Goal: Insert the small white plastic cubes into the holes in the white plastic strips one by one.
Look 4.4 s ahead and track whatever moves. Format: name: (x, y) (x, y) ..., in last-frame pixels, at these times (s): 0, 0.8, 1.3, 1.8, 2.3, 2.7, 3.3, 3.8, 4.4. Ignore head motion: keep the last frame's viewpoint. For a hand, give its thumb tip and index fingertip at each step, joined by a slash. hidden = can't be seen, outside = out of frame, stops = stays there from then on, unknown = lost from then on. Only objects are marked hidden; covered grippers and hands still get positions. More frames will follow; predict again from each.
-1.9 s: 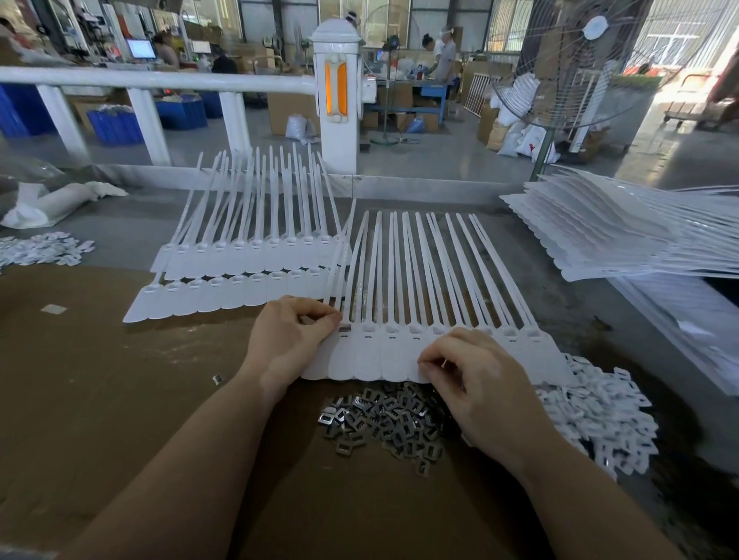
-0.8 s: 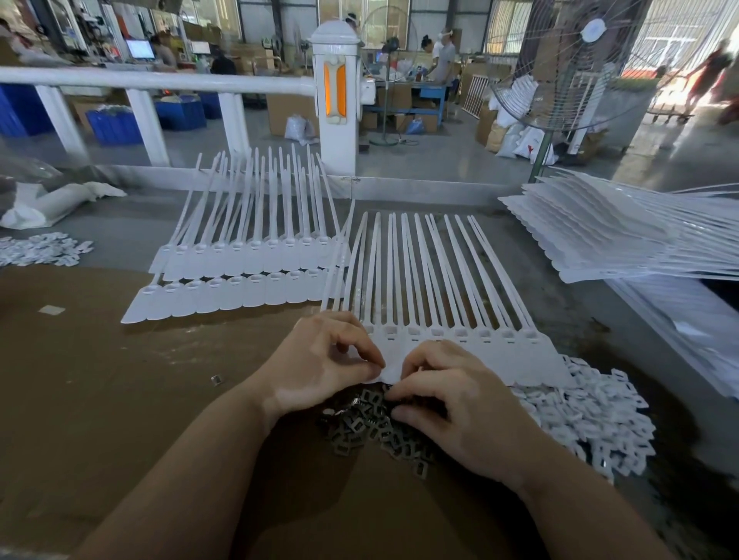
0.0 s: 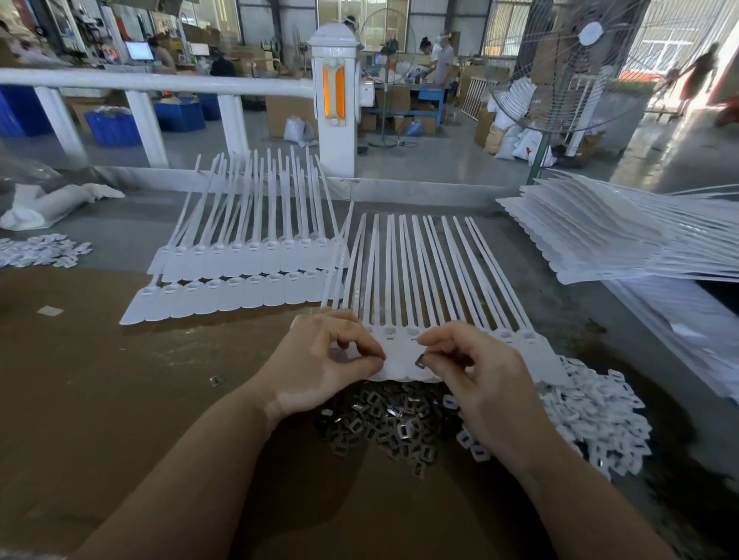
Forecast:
small square metal clip: (382, 360) (390, 331) (361, 314) (373, 329) (372, 330) (371, 332) hidden hidden hidden
small square metal clip: (421, 361) (444, 342) hidden hidden hidden hidden hidden hidden hidden
left hand: (387, 362)/(391, 361) (389, 329)/(401, 331) (362, 323)/(366, 310) (371, 323)/(380, 322) (373, 322)/(378, 321) (360, 321)/(375, 324) (382, 336)/(392, 340) (423, 395)/(431, 390) (423, 398)/(433, 392)
right hand: (422, 355)/(413, 343) (442, 345)/(438, 343) (441, 359)/(434, 353) (442, 363)/(434, 359) (440, 364)/(434, 361) (441, 365)/(435, 363) (440, 363)/(434, 362) (440, 364)/(435, 362) (438, 370)/(428, 366)

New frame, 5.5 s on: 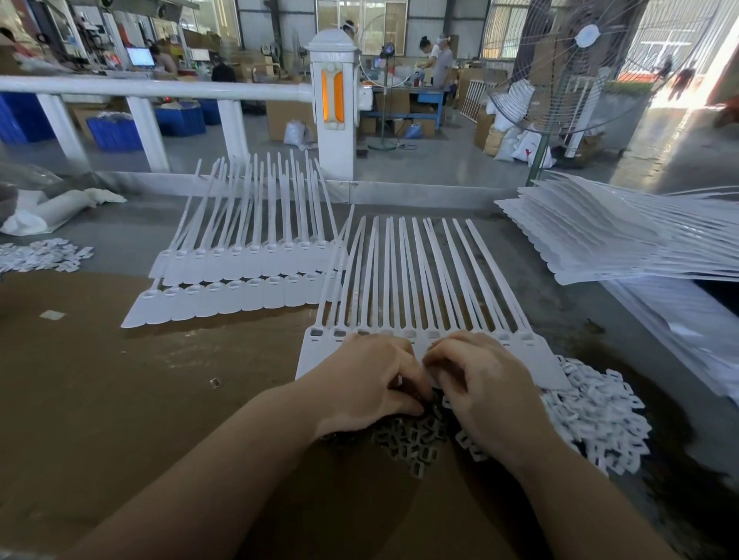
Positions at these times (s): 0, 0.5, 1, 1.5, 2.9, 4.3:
small square metal clip: (425, 404) (412, 356) (376, 327) (385, 321) hidden hidden
small square metal clip: hidden hidden hidden hidden (429, 398) (408, 328)
left hand: (431, 405)/(441, 395) (413, 362)/(425, 351) (376, 329)/(382, 327) (378, 316)/(390, 314) (431, 400)/(443, 391) (409, 326)/(408, 323)

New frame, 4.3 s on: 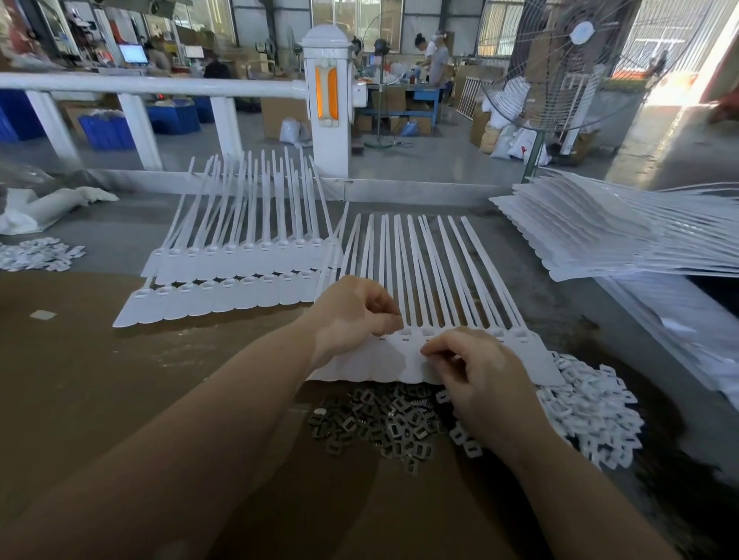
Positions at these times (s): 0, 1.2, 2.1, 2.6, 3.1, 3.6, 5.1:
left hand: (403, 322)/(402, 319) (406, 318)/(408, 318) (339, 306)/(338, 302) stops
right hand: (432, 356)/(420, 352) (433, 361)/(420, 358) (434, 363)/(423, 361) (426, 368)/(416, 365) (391, 409)/(379, 389) (393, 396)/(385, 390) (378, 451)/(370, 418)

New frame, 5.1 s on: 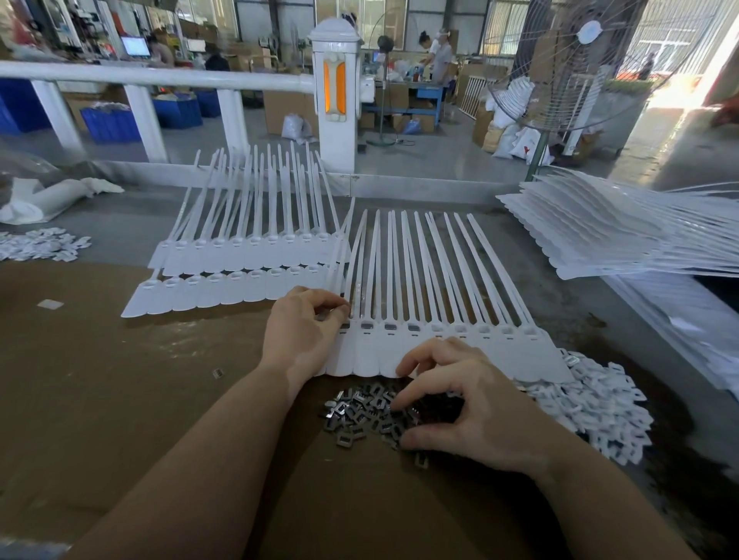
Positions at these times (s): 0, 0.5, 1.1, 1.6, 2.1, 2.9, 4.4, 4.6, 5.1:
small square metal clip: hidden hidden (396, 412) (430, 351) (457, 319) (436, 325) stops
left hand: (343, 302)/(347, 300) (343, 303)/(346, 300) (343, 304)/(346, 301) (330, 293)/(327, 279) (327, 298)/(330, 286) stops
right hand: (389, 444)/(381, 411) (393, 413)/(388, 409) (388, 418)/(388, 411) (430, 352)/(427, 357) (455, 318)/(456, 317) (440, 309)/(432, 316) (476, 342)/(429, 318) (451, 325)/(432, 315) (396, 387)/(397, 382)

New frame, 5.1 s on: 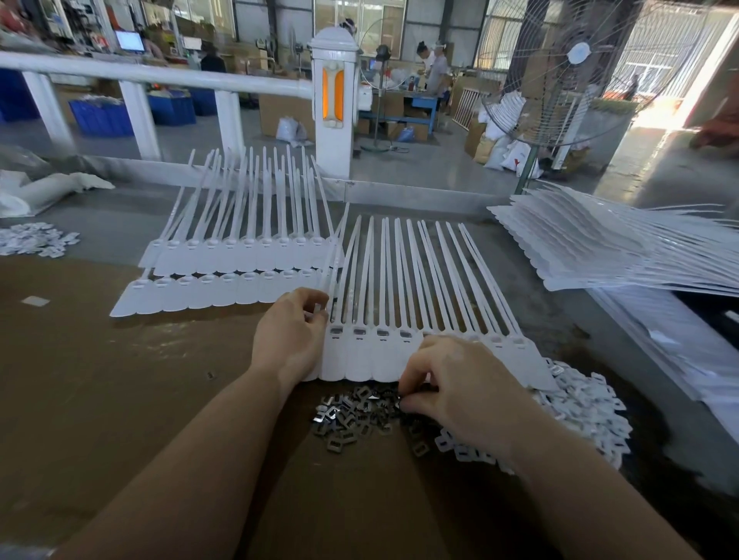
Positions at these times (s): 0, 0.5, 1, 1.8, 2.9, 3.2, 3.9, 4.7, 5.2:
small square metal clip: (400, 403) (398, 400) (393, 403) (449, 333) (450, 337) stops
right hand: (387, 393)/(388, 388) (387, 385)/(387, 381) (374, 388)/(384, 380) (453, 328)/(444, 324) (464, 331)/(448, 328) (463, 324)/(446, 322) (477, 344)/(447, 328) (388, 393)/(380, 380) (386, 388)/(387, 380)

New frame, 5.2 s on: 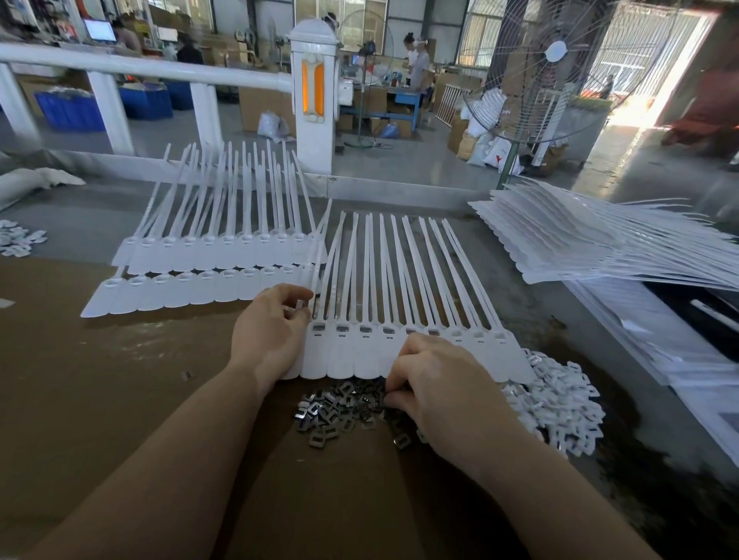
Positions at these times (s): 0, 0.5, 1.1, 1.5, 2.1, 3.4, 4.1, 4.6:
small square metal clip: (385, 397) (393, 386) (461, 326) (458, 330) (452, 328) (458, 332) (458, 332) hidden
small square metal clip: (402, 441) (402, 441) (402, 441) (402, 441) (402, 441) (402, 441) (423, 376) (457, 343)
right hand: (368, 382)/(371, 375) (381, 371)/(391, 378) (467, 320)/(459, 318) (462, 318)/(455, 324) (453, 318)/(443, 320) (387, 412)/(378, 412) (422, 376)/(414, 375) (457, 341)/(448, 340)

